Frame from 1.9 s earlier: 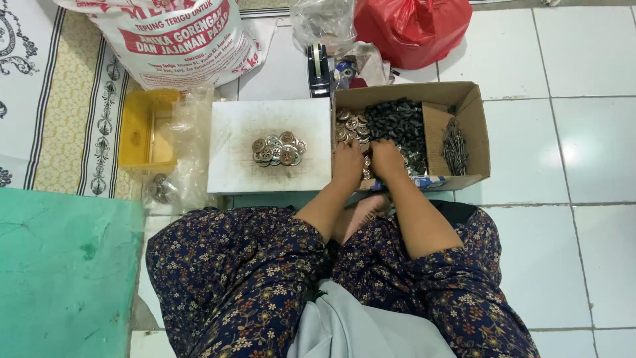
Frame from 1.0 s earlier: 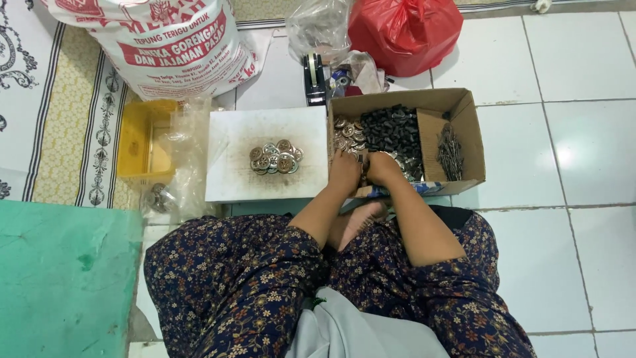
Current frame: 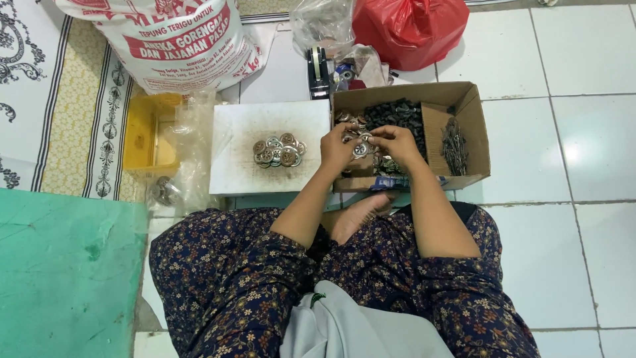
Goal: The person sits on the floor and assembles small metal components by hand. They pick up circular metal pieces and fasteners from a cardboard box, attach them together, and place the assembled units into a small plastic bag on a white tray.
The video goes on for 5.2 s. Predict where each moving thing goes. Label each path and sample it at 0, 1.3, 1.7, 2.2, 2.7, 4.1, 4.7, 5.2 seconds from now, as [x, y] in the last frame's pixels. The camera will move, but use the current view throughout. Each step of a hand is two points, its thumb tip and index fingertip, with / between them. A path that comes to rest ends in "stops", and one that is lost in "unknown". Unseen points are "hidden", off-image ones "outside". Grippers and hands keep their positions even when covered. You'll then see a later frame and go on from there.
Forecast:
bunch of round metal discs: [361, 143] [329, 140] [284, 146] [284, 146] [284, 146] [284, 146] [284, 146] hidden
bunch of round metal discs: hidden hidden hidden hidden hidden [355, 134] [349, 138] [281, 144]
left hand: [361, 141]/[356, 128] [319, 142]/[313, 130] [258, 141]/[240, 128] [347, 148]/[349, 142] [346, 141]/[349, 137] [346, 131]/[346, 122] [343, 133]/[339, 127] [266, 142]/[257, 132]
right hand: [369, 139]/[371, 134] [330, 141]/[335, 135] [291, 136]/[295, 124] [364, 144]/[367, 136] [359, 148]/[360, 141] [360, 135]/[364, 120] [351, 135]/[355, 122] [284, 145]/[286, 131]

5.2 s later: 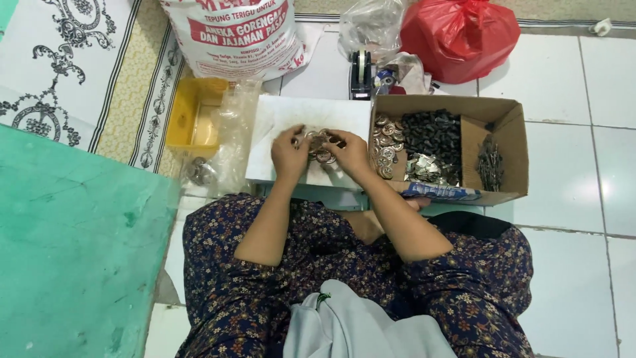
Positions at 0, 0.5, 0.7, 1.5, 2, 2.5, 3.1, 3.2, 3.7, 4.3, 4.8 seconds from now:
bunch of round metal discs: hidden hidden hidden [400, 161] [397, 146] [349, 144] [313, 143] hidden hidden hidden hidden
left hand: [309, 139]/[301, 128] [387, 154]/[392, 146] [384, 163]/[388, 162] [390, 160]/[398, 154] [394, 147]/[389, 142] [345, 147]/[341, 136] [302, 133]/[285, 116] [326, 134]/[317, 120] [388, 154]/[390, 154] stops
right hand: [324, 144]/[328, 130] [405, 151]/[406, 142] [395, 169]/[393, 160] [405, 158]/[405, 153] [401, 146]/[405, 135] [353, 140]/[359, 132] [342, 134]/[347, 124] [363, 132]/[367, 123] [398, 158]/[399, 152] stops

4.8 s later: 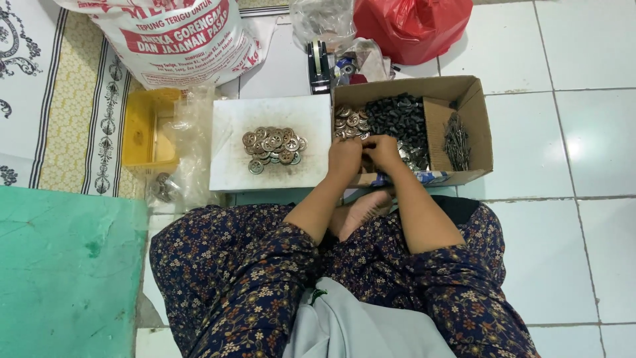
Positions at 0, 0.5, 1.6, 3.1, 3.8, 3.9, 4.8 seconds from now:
bunch of round metal discs: [364, 148] [361, 134] [362, 138] [264, 146] [270, 144] [270, 144] hidden
left hand: [352, 148]/[355, 149] [359, 137]/[356, 129] [360, 137]/[356, 136] [237, 150]/[223, 137] [349, 156]/[352, 148] [355, 158]/[361, 153] [355, 150]/[356, 124]
right hand: [365, 149]/[361, 142] [366, 137]/[366, 132] [369, 134]/[369, 131] [273, 135]/[275, 119] [366, 148]/[366, 141] [365, 156]/[364, 147] [363, 148]/[366, 136]

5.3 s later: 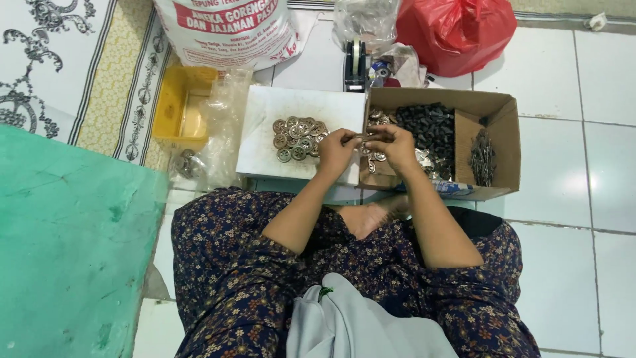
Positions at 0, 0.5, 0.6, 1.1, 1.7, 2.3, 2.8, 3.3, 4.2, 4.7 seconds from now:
small clear plastic bag: hidden hidden hidden hidden [209, 118] [210, 113] [216, 121] [214, 126] [251, 158] [242, 140]
bunch of round metal discs: [363, 138] [306, 133] [300, 135] [300, 135] hidden hidden hidden hidden hidden hidden
left hand: [360, 141]/[356, 136] [295, 132]/[286, 121] [281, 130]/[273, 119] [261, 130]/[253, 118] [207, 142]/[192, 131] [204, 117]/[197, 123] [214, 144]/[211, 140] [210, 162]/[200, 152] [247, 164]/[255, 165] [245, 154]/[239, 139]
right hand: [365, 145]/[369, 127] [317, 132]/[319, 116] [316, 129]/[319, 114] [303, 122]/[306, 108] [219, 134]/[224, 108] [221, 130]/[218, 122] [231, 148]/[241, 136] [232, 159]/[230, 145] [274, 160]/[267, 129] [302, 169]/[297, 133]

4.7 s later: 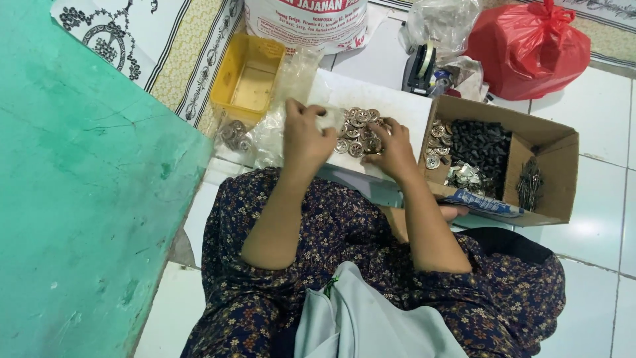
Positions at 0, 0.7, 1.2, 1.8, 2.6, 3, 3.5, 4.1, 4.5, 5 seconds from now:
small clear plastic bag: [329, 120] [348, 118] [351, 127] [348, 136] [340, 131] [350, 129] [353, 133] [359, 131] [350, 133] [356, 128]
small stack of round metal discs: hidden [378, 133] [392, 129] [356, 136] hidden hidden hidden hidden hidden hidden
small stack of round metal discs: hidden hidden hidden hidden hidden hidden [373, 131] [385, 107] [357, 128] hidden
left hand: [327, 135]/[324, 119] [343, 137]/[341, 120] [341, 135]/[344, 122] [347, 144]/[349, 124] [325, 136]/[327, 113] [340, 139]/[344, 114] [343, 141]/[348, 118] [350, 141]/[352, 117] [347, 142]/[344, 118] [345, 138]/[350, 108]
right hand: [365, 161]/[368, 126] [382, 144]/[378, 127] [391, 127]/[391, 119] [366, 134]/[367, 126] [364, 128]/[362, 115] [370, 150]/[368, 118] [377, 131]/[373, 126] [388, 110]/[392, 101] [360, 132]/[362, 113] [380, 120]/[383, 104]

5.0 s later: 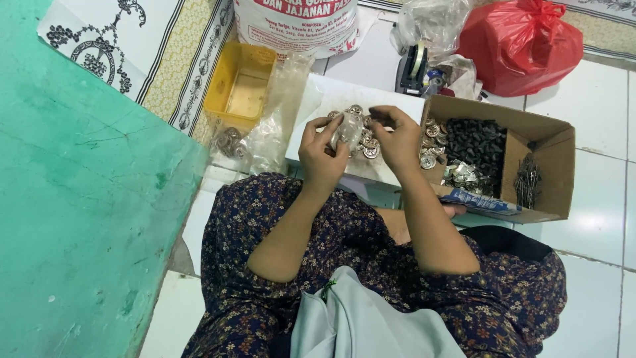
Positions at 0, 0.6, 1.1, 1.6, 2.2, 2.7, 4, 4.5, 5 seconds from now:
small stack of round metal discs: hidden hidden [373, 139] [386, 123] [353, 135] hidden hidden hidden hidden
small stack of round metal discs: hidden hidden hidden hidden hidden hidden [385, 125] [357, 138] hidden
left hand: [337, 142]/[340, 112] [334, 147]/[335, 120] [344, 149]/[347, 122] [344, 149]/[344, 125] [341, 146]/[344, 120] [333, 147]/[334, 123] [342, 149]/[346, 122] [340, 147]/[341, 120] [334, 146]/[335, 117]
right hand: [372, 124]/[374, 107] [369, 155]/[368, 138] [376, 147]/[377, 136] [388, 126]/[389, 117] [354, 135]/[356, 125] [362, 148]/[367, 124] [384, 131]/[384, 124] [366, 136]/[358, 127] [361, 126]/[359, 111]

